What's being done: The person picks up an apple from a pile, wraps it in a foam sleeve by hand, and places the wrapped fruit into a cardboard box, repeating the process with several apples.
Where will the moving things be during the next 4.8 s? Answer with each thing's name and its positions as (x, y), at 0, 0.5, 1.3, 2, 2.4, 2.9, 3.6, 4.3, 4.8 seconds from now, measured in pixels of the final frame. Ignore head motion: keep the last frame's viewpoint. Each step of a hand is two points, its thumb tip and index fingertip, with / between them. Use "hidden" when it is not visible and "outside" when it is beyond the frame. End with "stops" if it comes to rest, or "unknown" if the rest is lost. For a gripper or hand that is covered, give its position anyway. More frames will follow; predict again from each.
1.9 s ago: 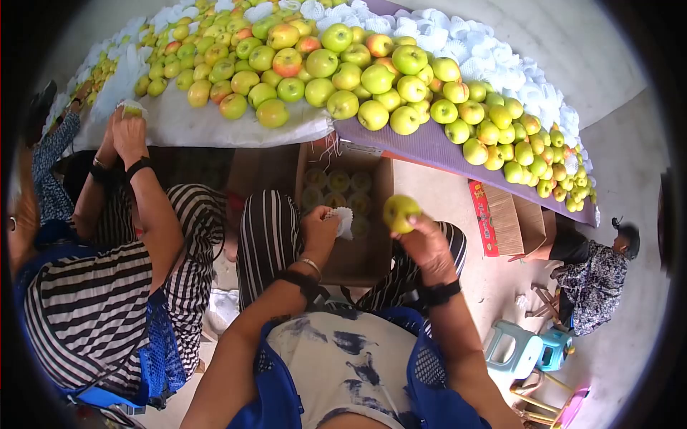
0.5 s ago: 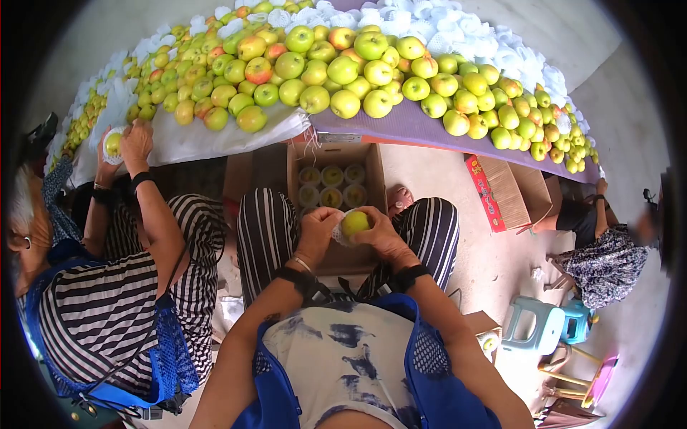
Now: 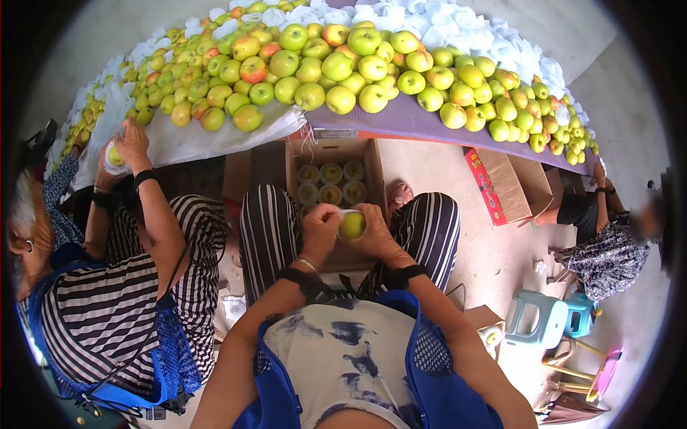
yellow-green apple: (352, 225) (362, 214) (347, 217) (347, 217) (341, 212) (340, 213) (348, 219) (348, 220) (339, 216)
white foam net sleeve: (341, 220) (351, 209) (347, 207) (348, 206) (348, 202) (349, 211) (356, 219) (357, 219) (342, 211)
right hand: (349, 237)/(358, 205) (355, 228)/(371, 196) (360, 226)/(359, 205) (363, 220)/(366, 213) (356, 226)/(359, 216) (372, 208)/(380, 199) (372, 209)/(372, 212) (369, 209)/(365, 203) (354, 222)/(350, 211)

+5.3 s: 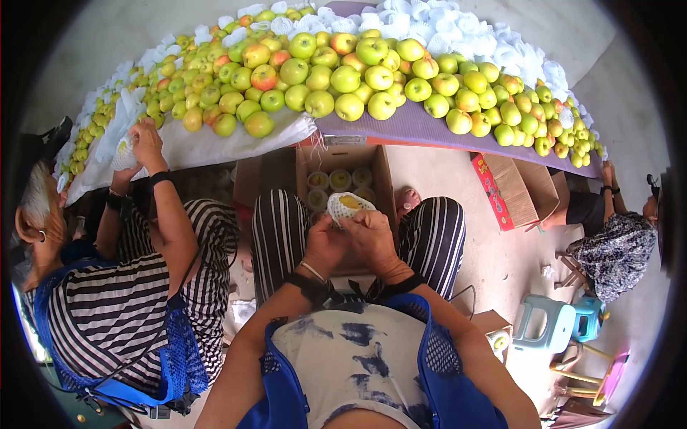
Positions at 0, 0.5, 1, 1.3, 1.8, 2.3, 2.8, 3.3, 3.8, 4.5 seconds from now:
yellow-green apple: (347, 207) (346, 210) (357, 223) (361, 230) (347, 219) (341, 220) (361, 219) (357, 223) stops
white foam net sleeve: (346, 209) (345, 213) (354, 227) (358, 233) (349, 226) (342, 225) (360, 222) (357, 226) stops
left hand: (330, 215)/(344, 204) (329, 208)/(346, 199) (342, 214)/(355, 205) (345, 219)/(356, 209) (327, 210)/(346, 203) (325, 215)/(342, 204) (336, 209)/(354, 207) (348, 218)/(360, 209) (350, 221)/(355, 215) (354, 226)/(357, 219)
right hand: (351, 233)/(345, 222) (355, 234)/(359, 228) (372, 219)/(371, 208) (379, 214)/(372, 215) (367, 227)/(365, 222) (363, 227)/(359, 221) (372, 222)/(363, 212) (373, 224)/(363, 214) (369, 226)/(361, 218) (367, 229)/(361, 217)

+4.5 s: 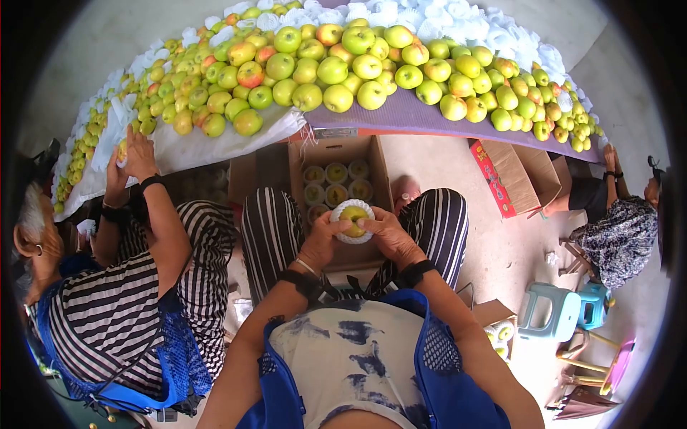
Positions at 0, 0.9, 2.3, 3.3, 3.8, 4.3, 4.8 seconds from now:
yellow-green apple: (353, 221) (329, 180) (348, 260) hidden hidden (335, 256) (326, 257)
white foam net sleeve: (353, 223) (327, 182) (347, 261) hidden hidden (334, 258) (325, 259)
left hand: (347, 221)/(350, 212) (254, 183)/(270, 170) (222, 178)/(250, 164) (237, 168)/(257, 160) (237, 170)/(260, 163) (232, 173)/(259, 163) unknown
right hand: (360, 223)/(355, 211) (323, 192)/(322, 168) (351, 253)/(350, 254) (322, 247)/(333, 240) (320, 237)/(330, 229) (331, 256)/(335, 248) (322, 259)/(326, 257)

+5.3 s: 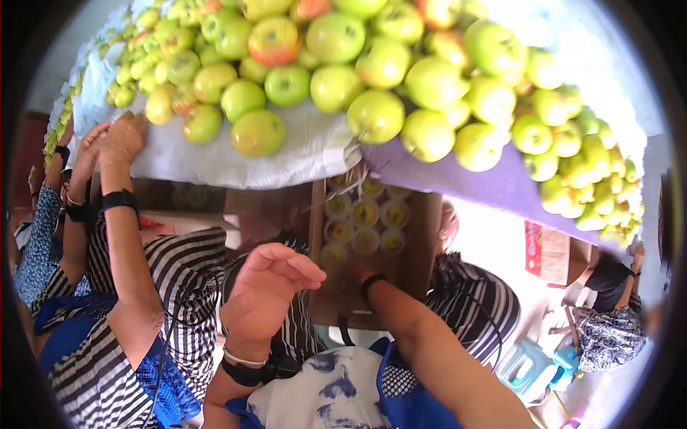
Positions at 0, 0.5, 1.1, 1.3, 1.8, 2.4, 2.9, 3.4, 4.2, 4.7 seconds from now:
white foam net sleeve: hidden hidden (566, 67) (568, 64) (500, 301) (395, 358) (385, 352) (399, 352) (425, 350) (368, 362)
left hand: (245, 297)/(290, 252) (307, 321)/(339, 294) (319, 294)/(344, 264) (327, 299)/(350, 267) (341, 315)/(379, 303) (391, 370)/(391, 354) (381, 344)/(367, 332) (373, 355)/(363, 354) (394, 386)/(400, 375) (376, 361)/(388, 345)
right hand: (337, 274)/(342, 268) (445, 264)/(454, 252) (571, 79)/(570, 78) (575, 67)/(570, 65) (550, 327)/(538, 316) (404, 365)/(407, 349) (401, 375)/(408, 368) (435, 349)/(441, 352) (441, 358)/(453, 362) (398, 407)/(423, 363)

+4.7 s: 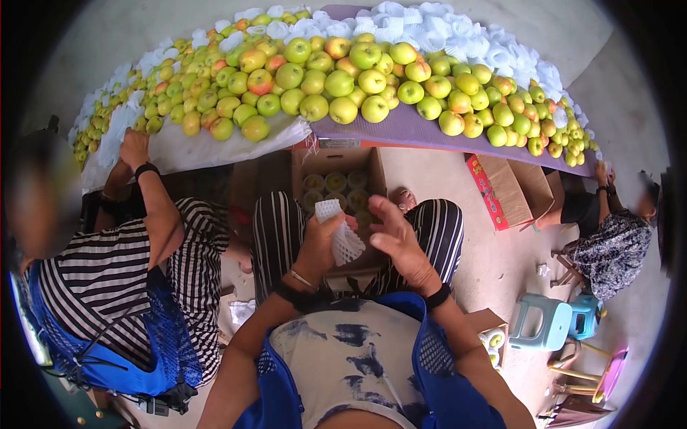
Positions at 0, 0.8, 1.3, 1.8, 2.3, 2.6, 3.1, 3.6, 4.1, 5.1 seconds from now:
white foam net sleeve: (339, 232) (336, 234) (335, 236) (349, 242) (333, 230) (334, 227) (359, 221) (349, 217) (344, 217) (332, 201)
left hand: (340, 216)/(349, 212) (326, 204)/(335, 213) (309, 197)/(321, 224) (334, 212)/(333, 237) (295, 203)/(306, 210) (295, 206)/(309, 208) (341, 218)/(330, 210) (340, 218)/(341, 213) (328, 212)/(329, 214) (311, 207)/(317, 206)
right hand: (369, 244)/(372, 204) (333, 245)/(337, 238) (337, 240)/(344, 239) (349, 240)/(349, 238) (368, 232)/(357, 219) (365, 236)/(357, 220) (371, 220)/(369, 220) (354, 215)/(350, 215) (381, 124)/(387, 107) (383, 56)/(367, 56)

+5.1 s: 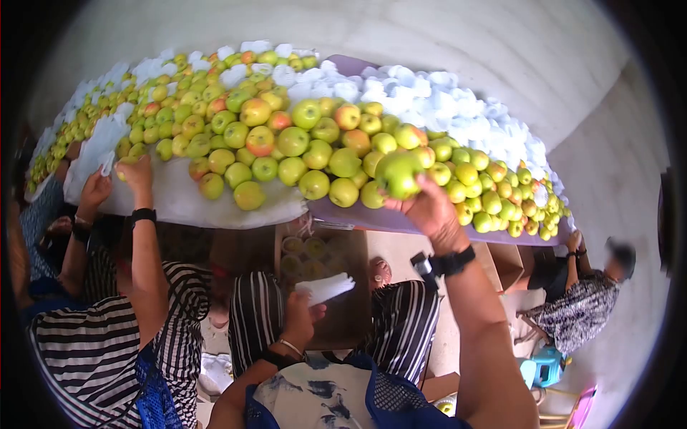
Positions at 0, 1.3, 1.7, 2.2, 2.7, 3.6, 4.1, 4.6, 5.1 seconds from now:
white foam net sleeve: (324, 289) (344, 298) (344, 300) (325, 307) (333, 313) (338, 308) (346, 307) (337, 311) (343, 311)
large green apple: (398, 175) (345, 331) (342, 331) (360, 327) (359, 317) (359, 312) (350, 318) (355, 318) (358, 314)
left hand: (303, 294)/(308, 291) (345, 332)/(347, 315) (325, 305)/(338, 301) (319, 303)/(313, 304) (333, 314)/(330, 312) (343, 323)/(340, 320) (337, 316)/(335, 314) (334, 317)/(330, 315) (346, 330)/(341, 322)
right hand: (419, 174)/(396, 161) (356, 335)/(340, 317) (351, 341)/(335, 320) (373, 339)/(354, 315) (369, 322)/(353, 306) (348, 323)/(368, 302) (353, 323)/(359, 302) (354, 321)/(358, 303) (348, 323)/(363, 299)

